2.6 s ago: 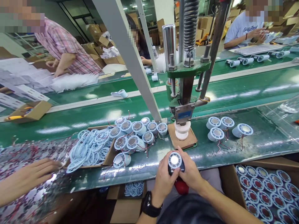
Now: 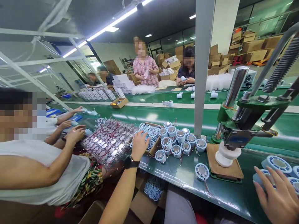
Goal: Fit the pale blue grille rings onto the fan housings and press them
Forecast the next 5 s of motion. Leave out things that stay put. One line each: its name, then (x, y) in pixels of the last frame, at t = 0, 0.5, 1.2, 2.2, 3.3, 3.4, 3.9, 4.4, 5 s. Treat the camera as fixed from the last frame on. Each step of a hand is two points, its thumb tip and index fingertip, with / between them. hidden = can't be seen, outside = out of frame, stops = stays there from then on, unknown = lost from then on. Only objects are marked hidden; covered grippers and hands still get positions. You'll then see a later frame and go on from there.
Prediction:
pale blue fan housing: (202, 172) (200, 179) (215, 184) (219, 188) (223, 185) (223, 185) (223, 185) (217, 188) (211, 188)
pale blue grille ring: hidden hidden (188, 180) (195, 175) (214, 197) (213, 196) (210, 200) (203, 187) (210, 185)
left hand: (148, 136)/(148, 133) (153, 136)/(152, 135) (181, 182)/(186, 189) (196, 179)/(192, 167) (190, 181)/(193, 195) (195, 187)/(192, 186) (216, 215)/(206, 181) (211, 200)/(200, 175) (209, 191)/(207, 176)
right hand: (253, 179)/(255, 166) (200, 184)/(192, 178) (213, 190)/(204, 182) (219, 194)/(213, 180) (221, 196)/(206, 178) (221, 195)/(205, 178) (214, 199)/(208, 174) (215, 194)/(219, 173) (215, 194)/(220, 176)

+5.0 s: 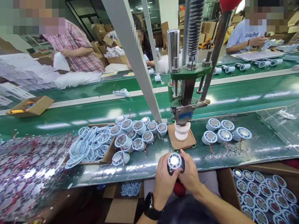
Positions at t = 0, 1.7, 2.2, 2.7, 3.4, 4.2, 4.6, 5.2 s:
press lever with red knob: (217, 45) (217, 55) (218, 49) (219, 36) stops
pale blue fan housing: (175, 164) (182, 132) (183, 132) (183, 132) hidden (211, 142) stops
pale blue grille ring: (175, 161) hidden hidden hidden hidden (212, 140) stops
pale blue fan housing: (162, 129) (162, 129) (163, 127) (168, 148) (168, 148) (169, 158) (175, 164) (169, 175)
pale blue grille ring: hidden hidden hidden hidden hidden (154, 162) (159, 167) (169, 171)
left hand: (175, 166)/(172, 154) (188, 135)/(184, 123) (164, 132)/(170, 125) (151, 149)/(149, 139) (98, 141)/(104, 139) (152, 169)/(153, 157) (162, 171)/(151, 154) (172, 177)/(157, 159)
right hand: (179, 165)/(180, 150) outside unknown

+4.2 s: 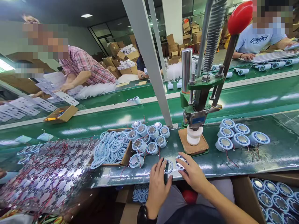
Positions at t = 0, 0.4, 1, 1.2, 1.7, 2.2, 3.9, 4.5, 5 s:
pale blue fan housing: (182, 163) (188, 169) (185, 179) (188, 184) (189, 181) (185, 175) (194, 143) (208, 148) (221, 148)
pale blue grille ring: (168, 167) (174, 171) (184, 175) (188, 180) (189, 177) (185, 172) hidden (209, 145) (222, 146)
pale blue fan housing: (139, 146) (139, 146) (139, 146) (139, 146) (139, 146) (139, 146) (134, 147) (175, 155) (175, 155)
left hand: (166, 173)/(167, 161) (177, 176)/(166, 158) (188, 180)/(174, 162) (197, 197)/(166, 169) (193, 188)/(168, 160) (188, 178)/(182, 158) (138, 146)/(122, 139) (161, 152)/(154, 141) (123, 142)/(120, 140)
right hand: (181, 167)/(174, 160) (189, 175)/(187, 159) (188, 178)/(196, 159) (189, 190)/(207, 167) (190, 185)/(206, 160) (191, 176)/(191, 157) (212, 126)/(240, 106) (202, 148)/(208, 137) (215, 154)/(210, 145)

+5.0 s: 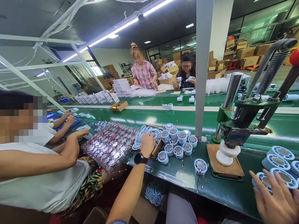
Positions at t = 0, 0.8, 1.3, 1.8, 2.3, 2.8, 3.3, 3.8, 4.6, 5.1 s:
pale blue fan housing: (200, 167) (200, 167) (200, 167) (200, 167) (200, 166) (200, 167) (200, 167) (200, 167) (202, 173) (213, 182)
pale blue grille ring: hidden (183, 177) (164, 179) (147, 187) hidden hidden hidden hidden hidden hidden
pale blue grille ring: hidden hidden hidden hidden hidden (162, 160) (209, 197) (206, 197) (196, 194) (198, 200)
left hand: (156, 138)/(154, 136) (189, 186)/(186, 186) (167, 182)/(164, 182) (144, 177)/(142, 182) (147, 142)/(147, 140) (164, 161)/(164, 162) (210, 221)/(200, 177) (212, 219)/(200, 181) (209, 217)/(191, 181) outside/(191, 184)
right hand: (252, 186)/(246, 172) (193, 189)/(188, 168) (202, 187)/(198, 175) (215, 175)/(213, 173) (199, 173)/(195, 163) (200, 179)/(196, 168) (211, 180)/(207, 164) (214, 181)/(209, 163) (200, 178)/(198, 172) (213, 188)/(210, 182)

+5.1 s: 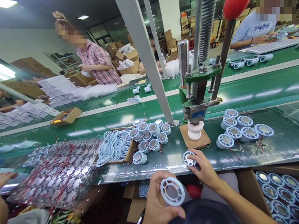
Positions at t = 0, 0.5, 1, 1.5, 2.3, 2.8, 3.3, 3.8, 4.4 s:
pale blue fan housing: (189, 159) (189, 159) (189, 159) (189, 158) (180, 157) stops
pale blue grille ring: (172, 191) (173, 191) (174, 195) (146, 185) hidden hidden hidden hidden hidden
pale blue grille ring: hidden hidden hidden hidden hidden hidden (167, 178) (181, 184) (182, 187)
left hand: (186, 220)/(165, 177) (191, 208)/(165, 178) (192, 214)/(173, 181) (148, 179)/(144, 178) (105, 155)/(104, 153) (123, 152)/(121, 155) (172, 190)/(167, 186) (188, 207)/(176, 170) (194, 217)/(182, 173)
right hand: (190, 163)/(187, 160) (191, 163)/(186, 160) (191, 164)/(186, 160) (191, 163)/(187, 159) (181, 162)/(178, 157) (182, 162)/(178, 158) (175, 179)/(169, 166) (185, 182)/(185, 165) (194, 171)/(186, 161)

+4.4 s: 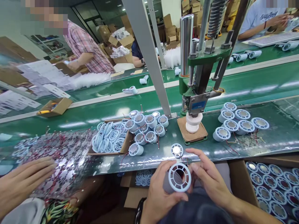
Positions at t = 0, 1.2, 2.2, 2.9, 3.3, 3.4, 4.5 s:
pale blue grille ring: (179, 177) (180, 182) (179, 177) (182, 185) (179, 186) (178, 186) hidden
left hand: (190, 205)/(179, 164) (189, 197)/(176, 168) (178, 179)/(176, 165) (183, 185)/(180, 170) (180, 188)/(176, 173) (178, 189)/(173, 171) (137, 168)/(135, 169)
right hand: (192, 163)/(183, 153) (194, 171)/(185, 156) (188, 180)/(181, 163) (190, 185)/(185, 173) (184, 170)/(181, 175) (184, 169)/(178, 174) (179, 151)/(176, 145)

